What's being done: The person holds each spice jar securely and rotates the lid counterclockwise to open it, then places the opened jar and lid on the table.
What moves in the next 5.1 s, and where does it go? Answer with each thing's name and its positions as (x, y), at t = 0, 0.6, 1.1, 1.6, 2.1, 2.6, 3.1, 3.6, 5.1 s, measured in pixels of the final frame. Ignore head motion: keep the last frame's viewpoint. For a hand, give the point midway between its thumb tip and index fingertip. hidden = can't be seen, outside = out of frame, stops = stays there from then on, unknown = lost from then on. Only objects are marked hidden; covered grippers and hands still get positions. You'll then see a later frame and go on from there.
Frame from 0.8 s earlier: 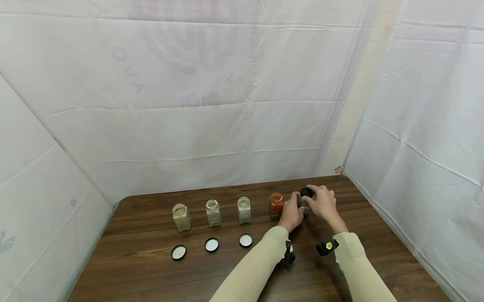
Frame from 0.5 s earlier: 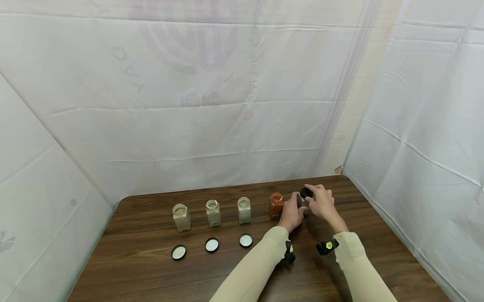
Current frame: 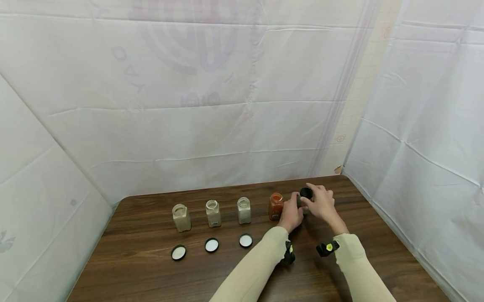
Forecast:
black jar lid with white lining: (306, 192) (307, 192) (306, 193) (306, 192) (307, 190) (307, 188) (310, 187) (312, 187) (318, 194)
right hand: (299, 191) (299, 191) (300, 191) (300, 190) (300, 188) (300, 187) (304, 187) (305, 186) (313, 194)

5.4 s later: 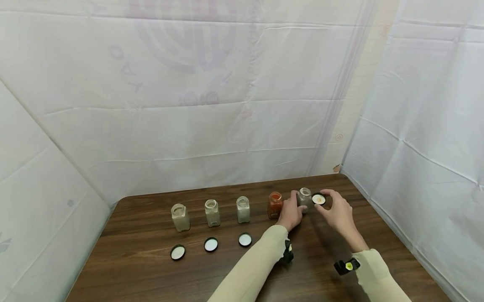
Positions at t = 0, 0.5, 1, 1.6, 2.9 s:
black jar lid with white lining: (318, 199) (317, 208) (315, 212) (310, 221) (304, 226)
right hand: (314, 199) (312, 208) (311, 213) (305, 221) (298, 228)

